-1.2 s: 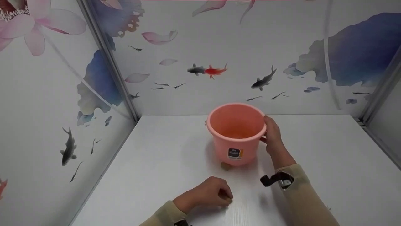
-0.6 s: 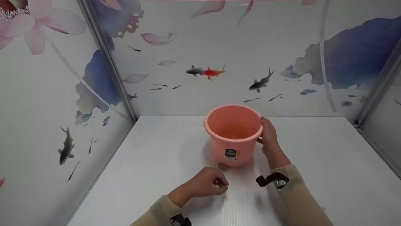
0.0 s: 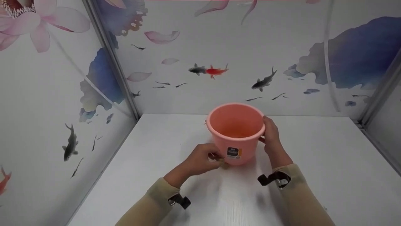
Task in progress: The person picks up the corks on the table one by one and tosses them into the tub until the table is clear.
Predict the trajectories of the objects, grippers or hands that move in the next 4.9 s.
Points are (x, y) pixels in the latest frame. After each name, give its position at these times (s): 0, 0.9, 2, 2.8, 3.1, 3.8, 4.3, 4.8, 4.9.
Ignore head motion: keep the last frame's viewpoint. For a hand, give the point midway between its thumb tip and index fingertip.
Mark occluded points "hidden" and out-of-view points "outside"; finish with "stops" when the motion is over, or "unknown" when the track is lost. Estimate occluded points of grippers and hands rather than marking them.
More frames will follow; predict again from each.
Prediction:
small brown cork: (217, 158) (218, 128) hidden hidden (233, 131) hidden hidden hidden hidden
left hand: (228, 159) (229, 130) (238, 111) (241, 111) (240, 109) (246, 113) (245, 127) (236, 137) (234, 139)

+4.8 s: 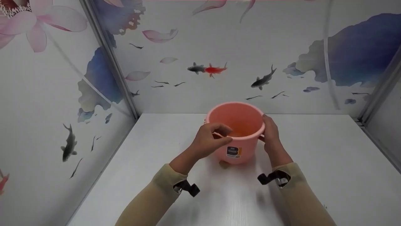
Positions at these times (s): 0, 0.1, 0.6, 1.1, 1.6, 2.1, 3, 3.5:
left hand: (235, 136) (233, 138) (225, 153) (224, 164) (228, 169) (229, 172) stops

